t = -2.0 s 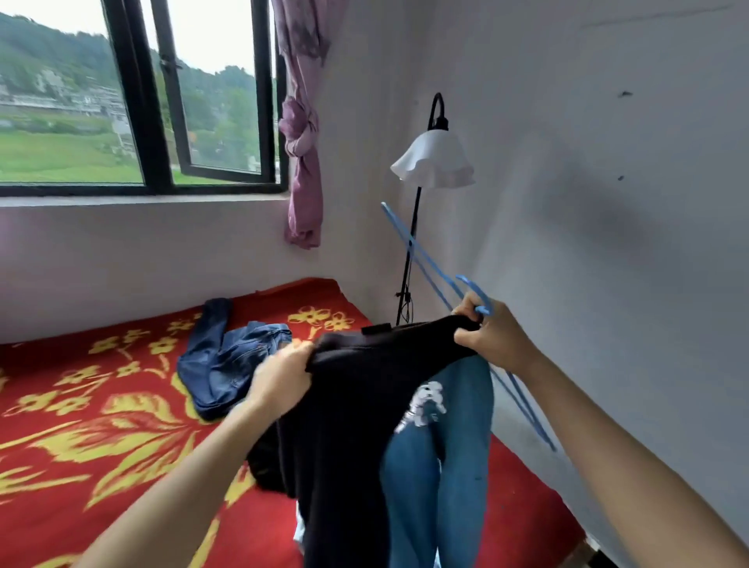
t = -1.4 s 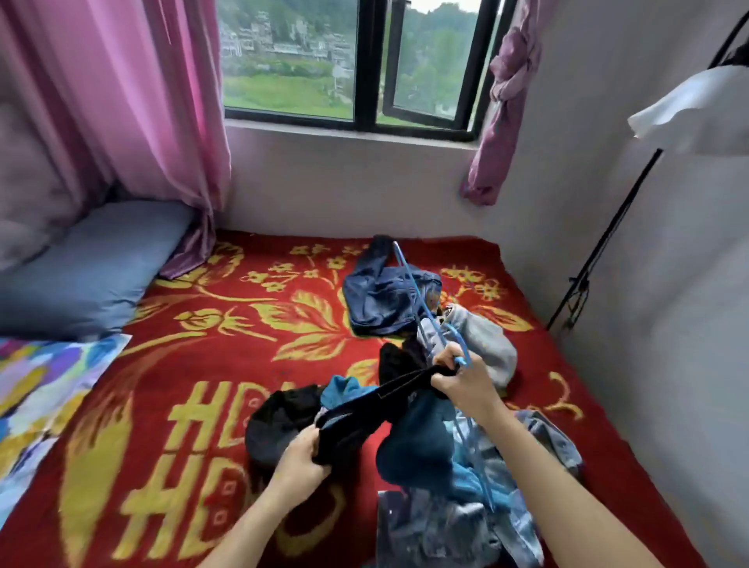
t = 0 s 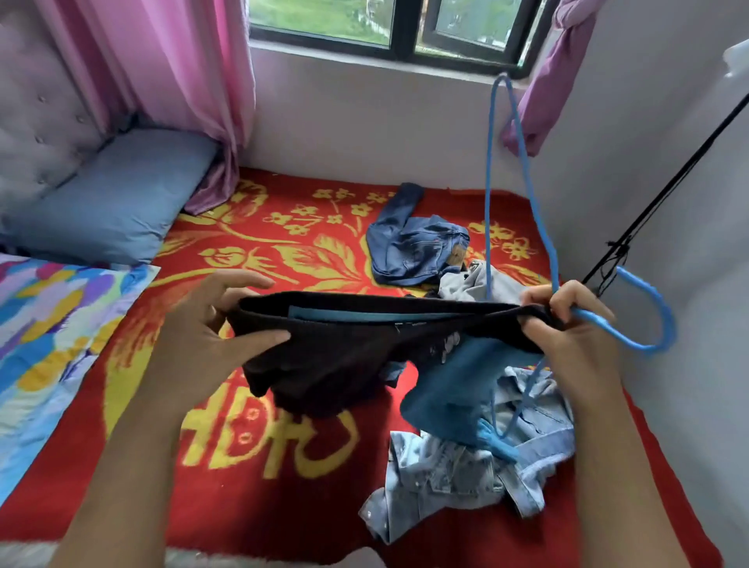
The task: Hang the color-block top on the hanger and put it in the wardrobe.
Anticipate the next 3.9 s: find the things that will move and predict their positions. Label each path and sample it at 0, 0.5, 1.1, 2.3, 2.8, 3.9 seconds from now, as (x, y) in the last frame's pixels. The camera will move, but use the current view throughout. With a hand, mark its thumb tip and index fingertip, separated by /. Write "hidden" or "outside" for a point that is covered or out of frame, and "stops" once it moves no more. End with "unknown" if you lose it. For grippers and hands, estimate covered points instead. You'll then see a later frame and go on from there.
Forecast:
black and teal color-block top: (386, 357) (357, 435) (362, 447) (362, 459) (348, 449) (318, 405)
blue hanger: (532, 275) (464, 400) (468, 392) (436, 392) (389, 388) (266, 314)
left hand: (294, 337)/(278, 287) (307, 389)/(307, 382) (309, 408)/(311, 399) (349, 426)/(339, 416) (353, 386)/(351, 375) (234, 333)/(240, 327)
right hand: (517, 324)/(555, 324) (440, 387)/(468, 381) (480, 380)/(468, 381) (426, 364)/(448, 386) (398, 354)/(412, 349) (465, 384)/(460, 380)

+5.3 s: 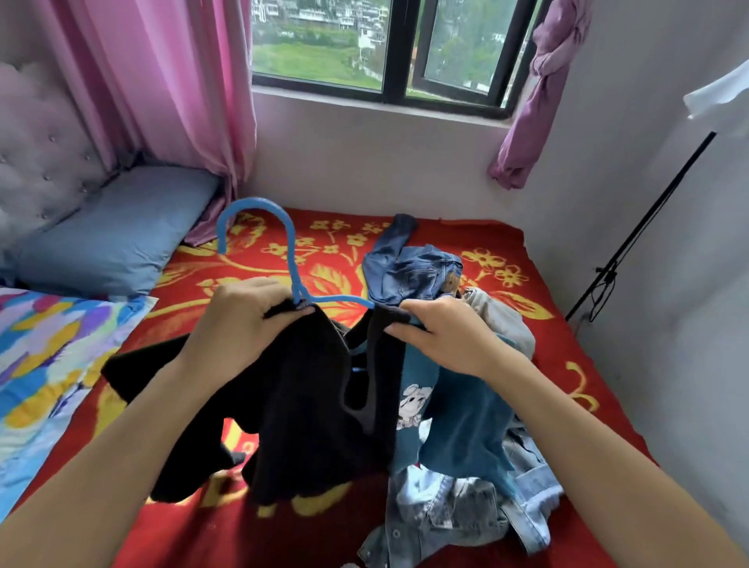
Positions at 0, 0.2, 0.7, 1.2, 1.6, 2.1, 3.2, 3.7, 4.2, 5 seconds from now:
black and teal color-block top: (334, 404) (332, 419) (317, 394) (213, 442) outside hidden hidden hidden hidden hidden
blue hanger: (304, 299) (340, 272) (366, 251) (175, 248) hidden hidden hidden hidden hidden hidden
left hand: (303, 308)/(303, 297) (269, 323)/(273, 300) (190, 314)/(193, 295) outside unknown
right hand: (382, 322)/(415, 328) (413, 299)/(446, 313) (429, 282)/(430, 294) (260, 260)/(263, 273) (60, 408)/(51, 418) unknown

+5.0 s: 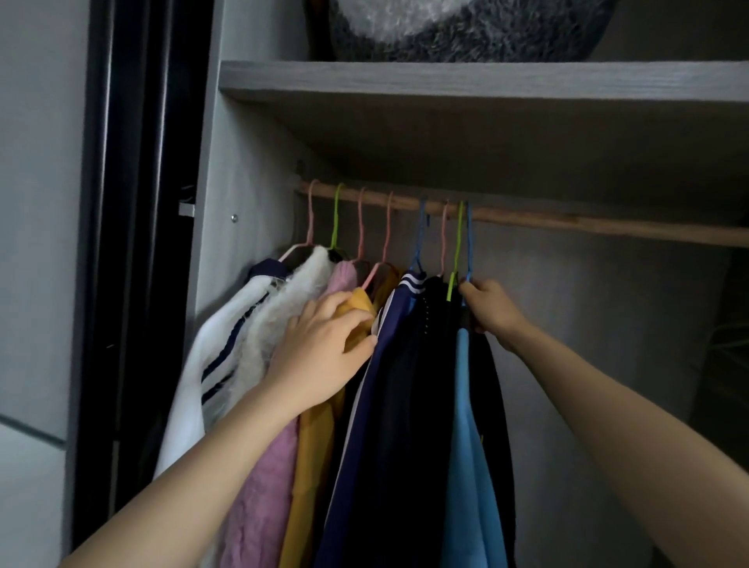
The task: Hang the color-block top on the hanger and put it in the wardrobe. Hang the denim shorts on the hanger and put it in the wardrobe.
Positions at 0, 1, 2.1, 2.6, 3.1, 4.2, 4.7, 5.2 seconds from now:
black and teal color-block top: (474, 451) (443, 437) (443, 437) (443, 437) hidden hidden hidden hidden
left hand: (380, 335)/(377, 312) (666, 471)/(639, 460) outside/(613, 500) outside unknown
right hand: (460, 283)/(460, 298) outside outside unknown

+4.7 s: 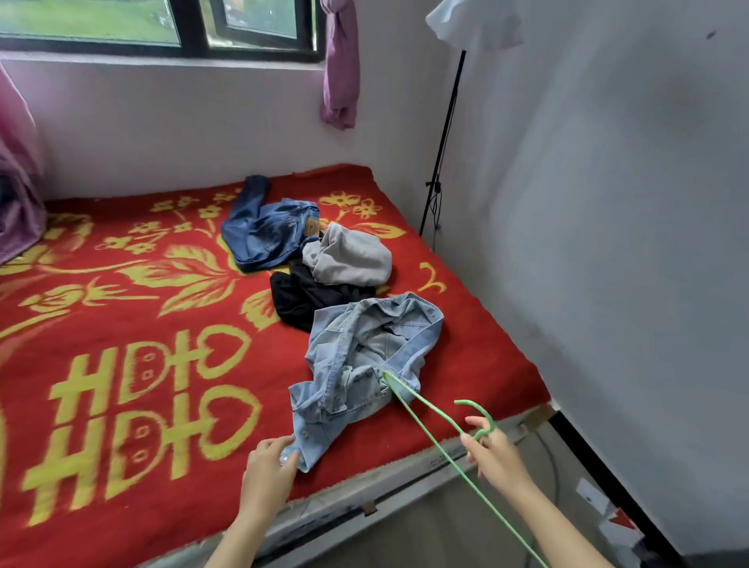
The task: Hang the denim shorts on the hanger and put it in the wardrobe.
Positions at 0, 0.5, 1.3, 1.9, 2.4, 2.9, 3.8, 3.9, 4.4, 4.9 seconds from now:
light green hanger: (456, 439) (453, 405) (440, 325) (392, 292) (389, 304) (390, 280) (261, 202) (250, 202) (202, 194) (203, 194)
light blue denim jacket: (365, 361) (365, 361) (366, 353) (366, 365) (360, 368) (356, 351) (182, 333) (177, 334) (187, 338) (212, 329)
left hand: (293, 449)/(293, 433) (283, 430)/(282, 426) (328, 376)/(315, 370) (340, 390)/(318, 374) (308, 378)/(313, 375) (289, 375)/(293, 358) (52, 272)/(4, 288) (25, 269)/outside outside/(31, 284) (145, 304)/(151, 303)
right hand: (464, 436)/(459, 426) (451, 395)/(441, 395) (423, 324)/(418, 325) (383, 305)/(375, 304) (378, 322)/(373, 325) (385, 287)/(380, 287) (228, 188)/(231, 190) (218, 199)/(225, 201) (121, 149)/(141, 172) (155, 175)/(154, 187)

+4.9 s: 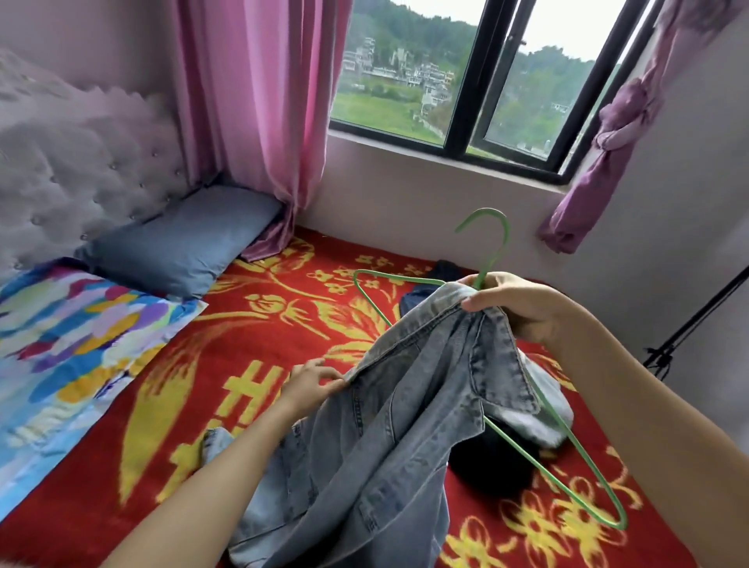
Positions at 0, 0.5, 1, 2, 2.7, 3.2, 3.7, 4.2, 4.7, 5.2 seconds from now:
light green hanger: (491, 345) (537, 348) (522, 342) (459, 294) (445, 341) (369, 371) (425, 342) (506, 331) (515, 326) (492, 353)
light blue denim jacket: (386, 439) (419, 426) (375, 400) (395, 427) (333, 406) (306, 379) (302, 377) (374, 398) (373, 399) (339, 362)
left hand: (345, 380)/(348, 379) (360, 355)/(349, 364) (338, 264)/(336, 269) (412, 301)/(404, 311) (318, 230)/(324, 246) (300, 174)/(315, 213) (217, 211)/(203, 235) (299, 340)/(296, 304) (271, 293)/(268, 292) (264, 171)/(238, 175)
right hand: (468, 320)/(434, 305) (505, 306)/(489, 303) (481, 326)/(489, 338) (456, 231)/(459, 235) (432, 272)/(437, 281) (334, 381)/(350, 352) (417, 322)/(430, 311) (495, 291)/(511, 284) (483, 311)/(502, 310) (450, 335)/(488, 329)

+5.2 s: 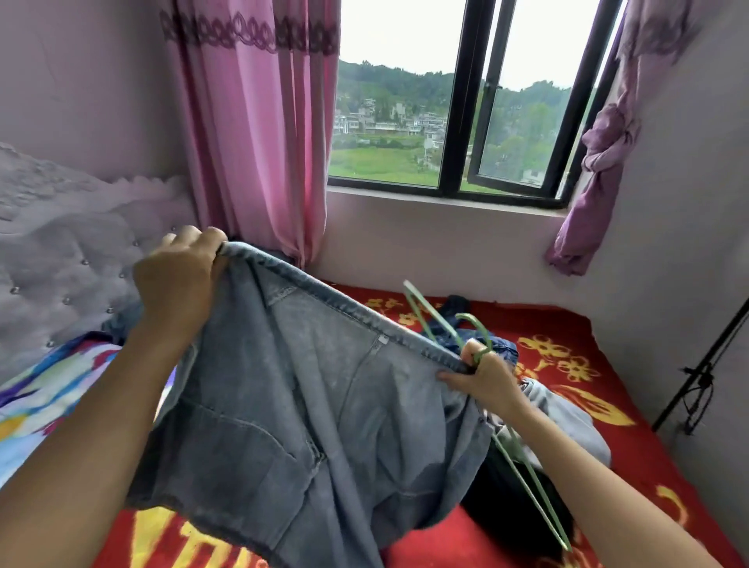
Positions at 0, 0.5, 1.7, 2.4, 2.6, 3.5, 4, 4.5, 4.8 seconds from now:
light green hanger: (480, 392) (490, 325) (443, 444) (418, 435) (399, 391) (377, 278) (323, 344) (315, 299) (314, 297)
light blue denim jacket: (316, 416) (355, 424) (322, 487) (330, 490) (320, 480) (295, 445) (316, 457) (347, 436) (354, 423)
left hand: (230, 243)/(210, 248) (270, 328)/(238, 329) (300, 352)/(281, 361) (347, 389)/(348, 368) (327, 361)/(329, 342) (296, 284)/(285, 262) (256, 346)/(261, 328) (245, 333)/(230, 322) (228, 320)/(223, 303)
right hand: (436, 376)/(471, 368) (474, 365)/(498, 364) (424, 430)/(417, 426) (395, 397)/(389, 394) (444, 356)/(432, 363) (367, 466)/(380, 460) (483, 369)/(484, 357) (424, 349)/(435, 348) (464, 291)/(482, 271)

